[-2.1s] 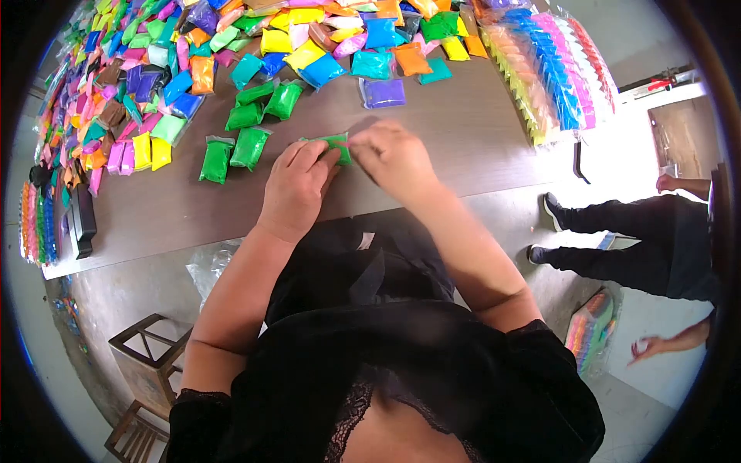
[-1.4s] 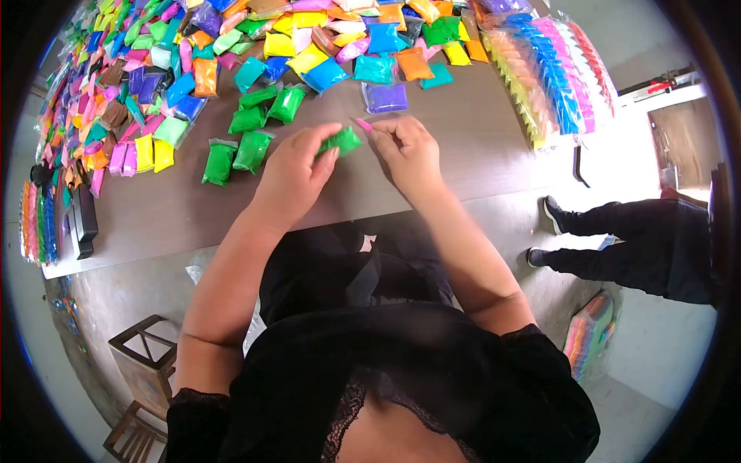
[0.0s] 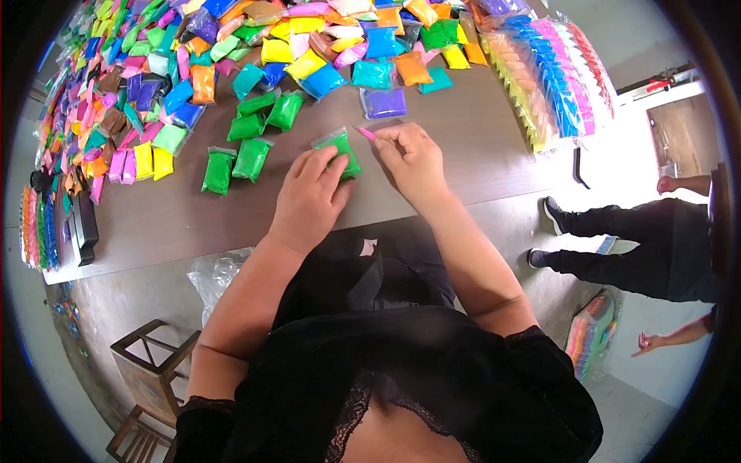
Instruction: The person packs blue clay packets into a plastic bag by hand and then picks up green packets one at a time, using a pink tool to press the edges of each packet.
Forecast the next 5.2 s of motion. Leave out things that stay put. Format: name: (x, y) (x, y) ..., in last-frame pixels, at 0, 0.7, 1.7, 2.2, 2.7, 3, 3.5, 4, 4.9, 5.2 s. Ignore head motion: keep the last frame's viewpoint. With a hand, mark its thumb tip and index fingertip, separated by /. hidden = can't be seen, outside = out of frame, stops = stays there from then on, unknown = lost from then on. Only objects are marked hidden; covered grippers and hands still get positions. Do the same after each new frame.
pink plastic tool: (366, 133) (360, 131) (357, 132) (372, 132) (379, 132) (392, 119) (426, 115) (393, 164) (421, 130) (402, 159)
green clay packet: (285, 110) (285, 110) (285, 110) (311, 105) (287, 100) (274, 98) (254, 95) stops
green clay packet: (257, 103) (257, 103) (257, 103) (265, 89) (274, 72) (282, 60) (392, 183) (388, 176) (395, 175) (394, 174)
left hand: (341, 181)/(348, 161) (345, 184)/(347, 156) (342, 186)/(348, 161) (309, 121)/(300, 105) (283, 72)/(272, 68) (274, 42)/(283, 36) (389, 217)/(395, 193) (390, 210)/(396, 185) (381, 161)/(384, 135) (388, 201)/(393, 175)
right hand: (379, 144)/(381, 139) (372, 137)/(374, 133) (372, 137)/(372, 133) (385, 144)/(387, 140) (389, 144)/(391, 139) (397, 129)/(397, 128) (432, 125)/(428, 120) (406, 171)/(407, 166) (428, 141)/(430, 139) (419, 166)/(417, 161)

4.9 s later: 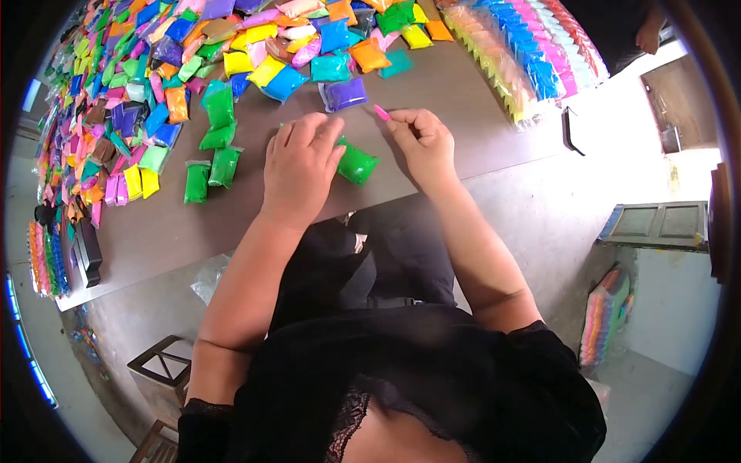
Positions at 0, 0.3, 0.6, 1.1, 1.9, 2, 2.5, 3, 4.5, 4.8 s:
pink plastic tool: (381, 113) (365, 146) (367, 146) (360, 130) (363, 154) (378, 127) (384, 120) (384, 120) (331, 137) (333, 138)
green clay packet: (354, 162) (356, 162) (355, 160) (357, 161) (362, 152) (362, 149) (352, 149) (357, 146) (333, 151) (332, 152)
left hand: (340, 150)/(337, 123) (356, 189)/(355, 162) (359, 187)/(357, 160) (357, 185)/(357, 159) (360, 183)/(364, 159) (358, 183)/(360, 157) (337, 157)/(333, 130) (346, 180)/(350, 153) (337, 186)/(336, 158) (339, 188)/(336, 159)
right hand: (389, 124)/(392, 121) (383, 150)/(381, 145) (382, 146)/(384, 147) (374, 132)/(374, 130) (379, 146)/(376, 144) (392, 131)/(391, 131) (397, 133)/(395, 125) (397, 133)/(395, 126) (348, 133)/(345, 131) (348, 132)/(345, 130)

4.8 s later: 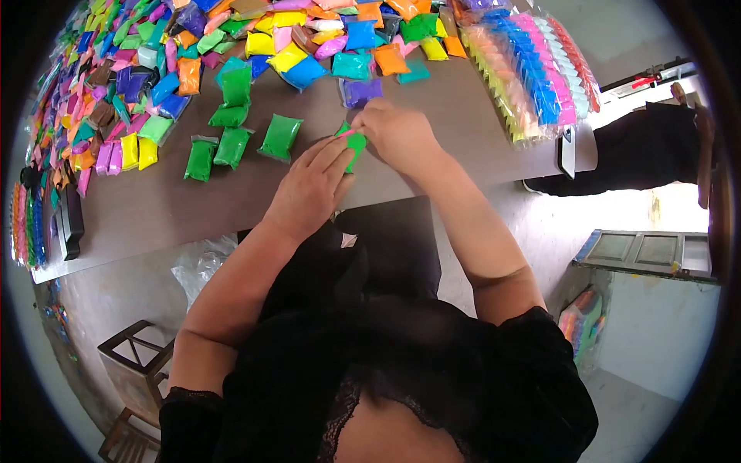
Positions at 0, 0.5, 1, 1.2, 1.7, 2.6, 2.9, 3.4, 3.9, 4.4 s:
pink plastic tool: (348, 133) (401, 112) (399, 115) (399, 105) (409, 99) (417, 104) (388, 114) (328, 138) (324, 145) (347, 152)
green clay packet: (350, 146) (349, 126) (376, 136) (373, 133) (359, 129) (341, 131) (343, 121) (354, 118) stops
green clay packet: (232, 147) (232, 147) (232, 147) (232, 147) (232, 147) (232, 147) (246, 155) (298, 162) (288, 160) (290, 170)
left hand: (349, 183)/(352, 154) (353, 141)/(349, 114) (383, 140)/(383, 123) (379, 132)/(377, 122) (368, 136)/(362, 112) (313, 144)/(304, 107) (257, 176)/(244, 146) (286, 166)/(289, 143) (281, 161)/(288, 150) (299, 198)/(282, 150)
right hand: (364, 130)/(361, 127) (385, 114)/(386, 108) (388, 128)/(384, 126) (394, 119)/(388, 124) (397, 112)/(390, 125) (408, 111)/(398, 113) (324, 160)/(319, 145) (319, 151)/(316, 140) (311, 161)/(309, 167) (355, 163)/(353, 167)

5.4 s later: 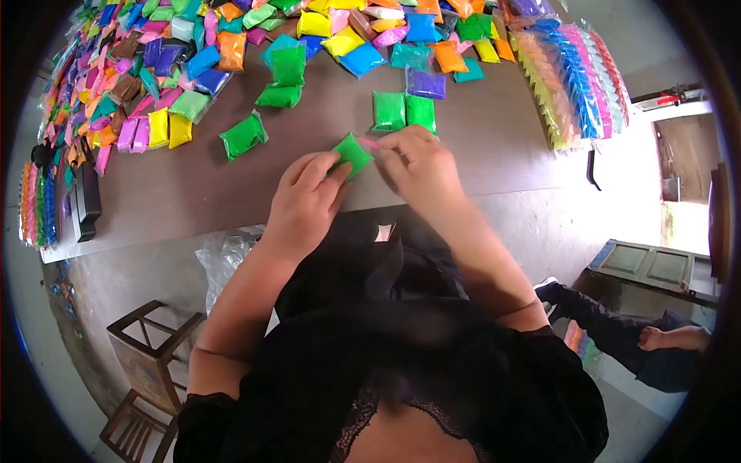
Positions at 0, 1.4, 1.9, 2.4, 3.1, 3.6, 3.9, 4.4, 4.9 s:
pink plastic tool: (366, 142) (365, 133) (370, 138) (362, 144) (383, 134) (340, 144) (367, 158) (382, 155) (402, 165)
green clay packet: (351, 156) (347, 152) (332, 167) (334, 164) (340, 150) (339, 150) (334, 152) (346, 149) (357, 146)
left hand: (342, 185)/(347, 163) (341, 170)/(344, 154) (308, 166)/(319, 154) (342, 187)/(347, 168) (336, 168)/(335, 140) (334, 175)/(340, 156) (315, 168)/(334, 142) (353, 149)/(365, 126) (358, 172)/(358, 124)
right hand: (382, 152)/(383, 145) (374, 143)/(377, 140) (384, 151)/(385, 146) (375, 150)/(380, 148) (396, 147)/(396, 143) (358, 153)/(354, 146) (366, 164)/(365, 143) (370, 171)/(374, 177) (399, 177)/(400, 180)

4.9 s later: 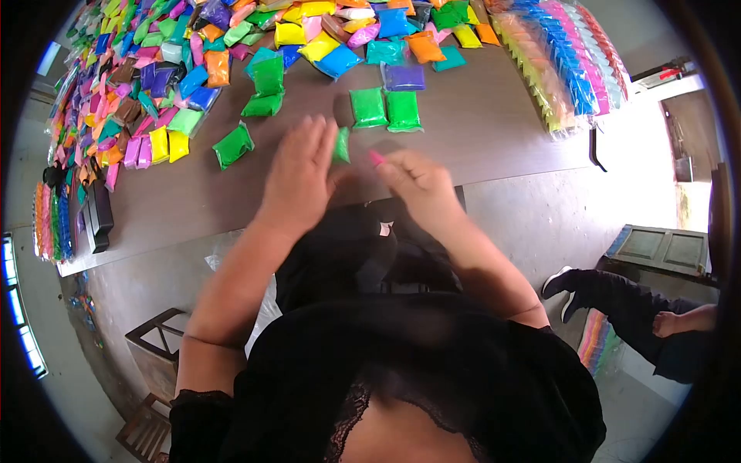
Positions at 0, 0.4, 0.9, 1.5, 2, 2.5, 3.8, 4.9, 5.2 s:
pink plastic tool: (377, 159) (365, 122) (462, 98) (463, 130) (457, 133) (440, 142) (468, 116) (450, 127) (459, 130)
green clay packet: (368, 108) (351, 109) (301, 121) stops
green clay packet: (403, 111) (381, 107) (336, 112) stops
green clay packet: (336, 145) (337, 177) (438, 148) (439, 147) (442, 147) (436, 145) (430, 141) stops
left hand: (339, 170)/(333, 124) (336, 199)/(331, 168) (435, 171)/(438, 140) (428, 165)/(436, 148) (429, 168)/(438, 151) (430, 170)/(441, 153) (421, 162)/(435, 146) (421, 152)/(430, 128) (424, 135)/(427, 133)
right hand: (374, 171)/(378, 173) (374, 131)/(378, 121) (463, 111)/(463, 105) (475, 140)/(474, 138) (466, 138)/(465, 138) (454, 150)/(454, 148) (476, 129)/(475, 123) (461, 139)/(463, 134) (467, 141)/(466, 139)

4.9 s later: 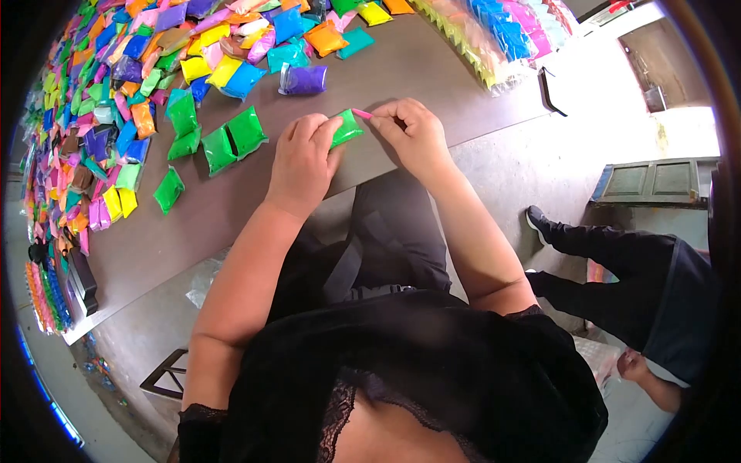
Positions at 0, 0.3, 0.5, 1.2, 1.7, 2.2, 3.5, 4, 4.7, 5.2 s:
pink plastic tool: (362, 113) (371, 114) (367, 116) (344, 108) (346, 115) (369, 113) (337, 142) (360, 158) stops
green clay packet: (343, 128) (340, 131) (328, 140) (329, 135) (331, 137) (335, 151) (331, 186) (333, 192) (339, 188) (342, 193)
left hand: (338, 148)/(338, 121) (328, 131)/(336, 127) (321, 140)/(313, 119) (329, 157)/(329, 140) (333, 166)/(331, 141) (334, 168)/(332, 143) (339, 191)/(346, 179) (343, 194)/(349, 181) (337, 191)/(352, 179) (351, 205)/(356, 197)
right hand: (377, 122)/(379, 117) (381, 123)/(382, 121) (378, 126)/(379, 122) (356, 109)/(362, 112) (360, 115)/(365, 117) (360, 133)/(357, 121) (342, 159)/(340, 158) (340, 177)/(336, 174) (337, 177)/(340, 179) (340, 187)/(337, 178)

